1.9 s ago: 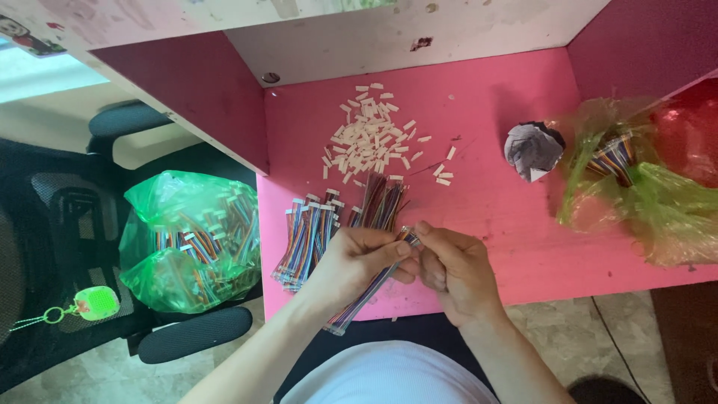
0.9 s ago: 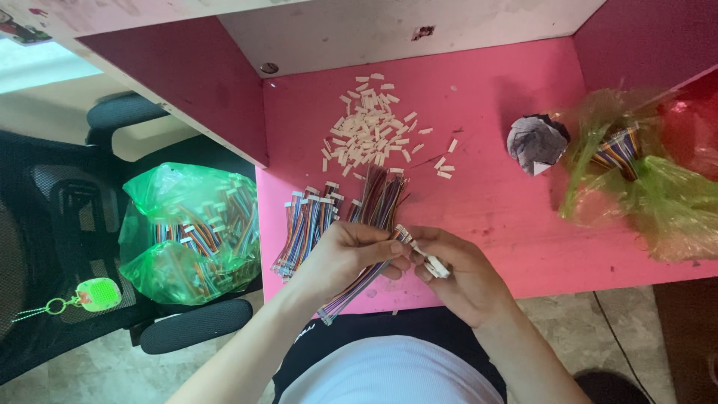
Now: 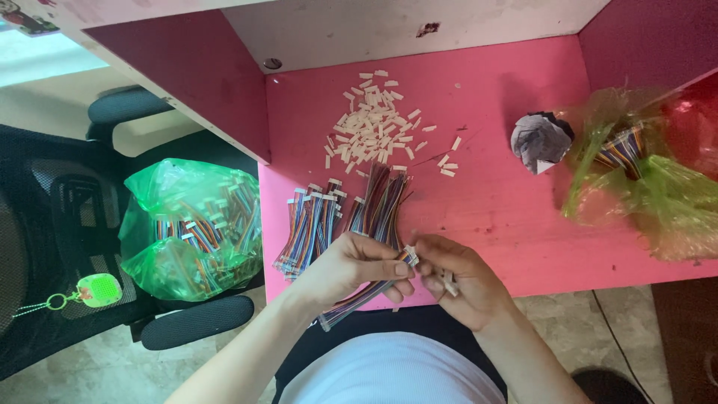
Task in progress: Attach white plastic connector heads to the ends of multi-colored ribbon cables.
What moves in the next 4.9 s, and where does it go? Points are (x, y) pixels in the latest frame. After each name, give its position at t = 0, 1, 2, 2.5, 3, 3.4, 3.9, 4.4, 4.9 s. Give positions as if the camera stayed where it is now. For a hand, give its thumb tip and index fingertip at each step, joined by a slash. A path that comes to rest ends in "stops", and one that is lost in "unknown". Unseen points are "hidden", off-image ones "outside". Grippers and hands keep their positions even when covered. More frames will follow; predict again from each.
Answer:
multi-colored ribbon cable: (366, 294) (355, 285) (357, 273) (356, 271) (359, 286) (366, 274) (370, 256) (340, 248) (330, 237)
white plastic connector head: (411, 255) (422, 261) (421, 256) (420, 257) (419, 251) (417, 259) (420, 251) (354, 209) hidden
handful of white connector heads: (449, 283) (469, 290) (471, 287) (460, 255) (458, 251) (455, 258) (456, 251) (480, 269) (445, 280)
left hand: (404, 267)/(411, 273) (406, 273)/(408, 283) (409, 267)/(406, 273) (411, 268)/(405, 273) (409, 261)/(411, 272) (408, 266)/(399, 277) (409, 258)/(403, 270) (351, 215)/(348, 215) (392, 250)/(374, 231)
right hand: (427, 247)/(413, 240) (439, 257)/(424, 256) (435, 255)/(420, 246) (426, 259)/(421, 251) (425, 253)/(420, 247) (419, 262)/(415, 251) (426, 251)/(423, 248) (473, 218)/(460, 232) (421, 240)/(414, 246)

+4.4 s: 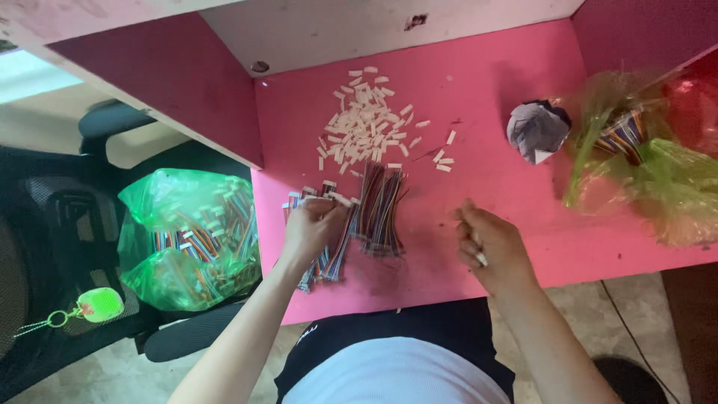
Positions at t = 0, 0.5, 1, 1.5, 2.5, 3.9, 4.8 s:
multi-colored ribbon cable: (339, 241) (328, 231) (328, 231) hidden hidden hidden hidden
multi-colored ribbon cable: hidden hidden hidden (408, 211) (407, 205) (389, 274) (383, 279)
handful of white connector heads: (480, 257) (446, 270) (441, 265) (447, 263) (464, 260) hidden hidden
left hand: (347, 207)/(344, 207) (391, 241)/(372, 222) (391, 231)/(373, 219) (382, 188)/(398, 208) (421, 230)/(438, 230) (423, 242)/(427, 248) (417, 234)/(429, 243)
right hand: (471, 205)/(458, 219) (420, 230)/(414, 236) (427, 227)/(419, 232) (436, 247)/(422, 260) (427, 256)/(423, 261) (449, 213)/(434, 233) (435, 210)/(420, 223)

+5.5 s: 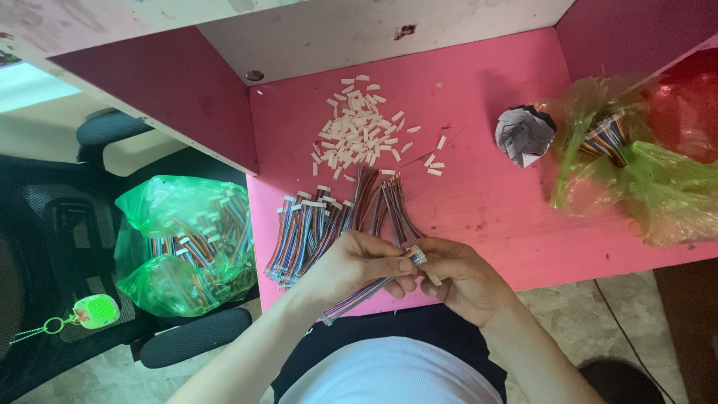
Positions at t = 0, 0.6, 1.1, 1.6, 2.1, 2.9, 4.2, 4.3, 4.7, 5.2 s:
multi-colored ribbon cable: (366, 292) (350, 298) (345, 289) (346, 287) (347, 285) (353, 287) (338, 245) (339, 245) hidden hidden
multi-colored ribbon cable: hidden hidden hidden hidden hidden hidden hidden hidden (399, 208) (382, 218)
white plastic connector head: (418, 255) (416, 272) (416, 269) (417, 265) (414, 259) (410, 260) hidden hidden hidden hidden
handful of white connector heads: (434, 278) hidden hidden hidden (450, 255) (446, 261) (436, 275) (421, 273) (434, 274) hidden
left hand: (407, 264)/(415, 270) (400, 276)/(406, 283) (395, 276)/(397, 285) (399, 275)/(399, 282) (401, 272)/(397, 281) (402, 268)/(394, 281) (362, 235)/(349, 218) (362, 225)/(356, 222) (388, 239)/(390, 232) (386, 218)/(397, 227)
right hand: (424, 265)/(409, 252) (429, 271)/(410, 263) (430, 267)/(414, 260) (430, 262)/(413, 256) (425, 258)/(413, 250) (414, 266)/(409, 259) (418, 238)/(406, 249) (403, 239)/(392, 251) (407, 249)/(402, 254) (399, 276)/(394, 282)

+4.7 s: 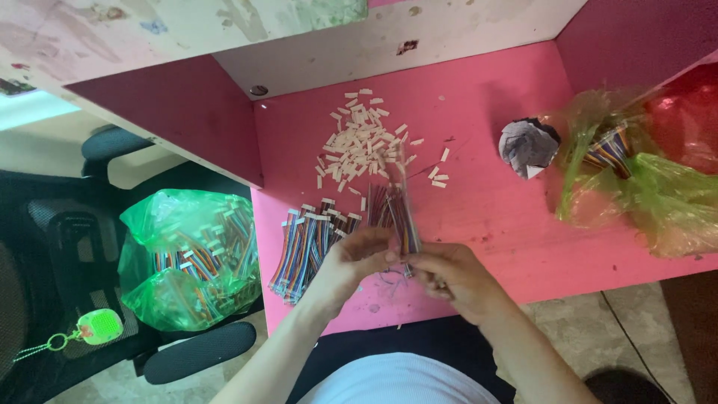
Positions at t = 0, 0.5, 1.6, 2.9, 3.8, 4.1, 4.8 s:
multi-colored ribbon cable: (403, 219) (385, 231) (363, 300) (357, 301) (356, 305) (356, 303) (360, 294)
white plastic connector head: hidden hidden hidden (406, 253) (423, 275) (424, 275) (418, 266)
handful of white connector heads: (439, 284) hidden hidden (436, 275) (461, 295) (460, 295) (459, 267)
left hand: (393, 250)/(394, 242) (390, 230)/(401, 238) (402, 248)/(414, 258) (393, 260)/(402, 266) (403, 284)/(407, 293) (405, 285)/(407, 293) (410, 280)/(403, 291)
right hand: (411, 260)/(406, 265) (404, 287)/(399, 293) (432, 226)/(424, 260) (427, 248)/(410, 237) (437, 274)/(414, 263) (437, 273)/(415, 265) (427, 272)/(419, 260)

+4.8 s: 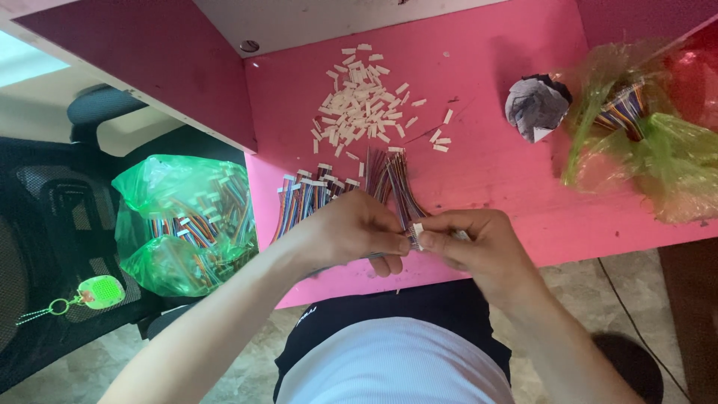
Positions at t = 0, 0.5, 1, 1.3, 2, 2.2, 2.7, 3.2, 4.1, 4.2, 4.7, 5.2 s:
multi-colored ribbon cable: (350, 258) (360, 259) (364, 239) (344, 233) (331, 219) (331, 219) (331, 219) (331, 219) hidden hidden hidden hidden
multi-colored ribbon cable: hidden hidden hidden hidden (395, 195) (396, 191) (402, 183) (394, 193) (375, 279) stops
white plastic connector head: (417, 235) (412, 242) (408, 230) (353, 193) hidden hidden hidden hidden hidden hidden hidden hidden
handful of white connector heads: (460, 236) (456, 245) hidden hidden hidden (427, 250) hidden hidden hidden hidden (453, 223) hidden
left hand: (407, 247)/(400, 259) (403, 251)/(395, 265) (400, 238)/(390, 251) (346, 207)/(344, 204) (392, 227)/(386, 215) (389, 224)/(383, 211) (396, 226)/(408, 236) (405, 229)/(414, 234) (412, 243)/(416, 250) (413, 245)/(417, 252) (412, 246)/(418, 254) (412, 241)/(421, 244)
right hand: (426, 240)/(418, 228) (417, 250)/(409, 241) (415, 235)/(408, 225) (417, 227)/(411, 235) (401, 206)/(395, 229) (408, 226)/(400, 235) (403, 239)/(409, 261) (398, 255)/(385, 263) (423, 206)/(428, 240) (420, 202)/(417, 234) (420, 229)/(413, 224) (424, 210)/(416, 215)

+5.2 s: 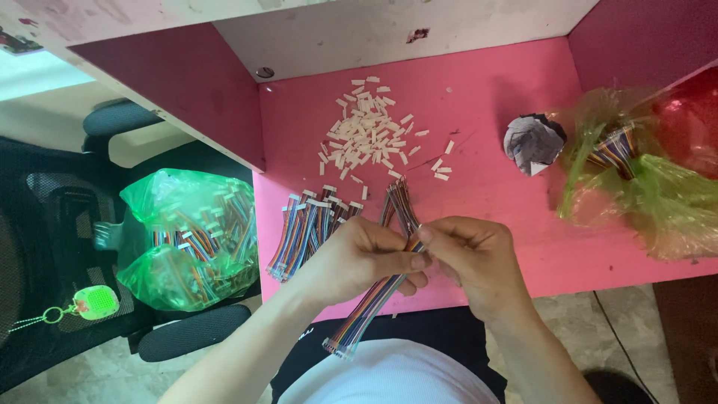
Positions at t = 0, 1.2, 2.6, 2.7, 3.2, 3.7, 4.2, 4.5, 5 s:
multi-colored ribbon cable: (376, 299) (378, 304) (369, 316) (369, 315) (365, 307) (370, 304) stops
left hand: (419, 261)/(426, 263) (417, 262)/(425, 273) (413, 273)/(421, 284) (414, 273)/(421, 284) (411, 251)/(422, 262) (411, 258)/(419, 262) (405, 257)/(414, 263) (405, 256)/(415, 264) (403, 252)/(414, 257)
right hand: (429, 232)/(420, 236) (440, 224)/(448, 265) (417, 232)/(396, 237) (419, 237)/(396, 241) (425, 233)/(407, 236) (426, 228)/(408, 252) (429, 226)/(428, 254) (427, 225)/(422, 256) (432, 230)/(422, 261)

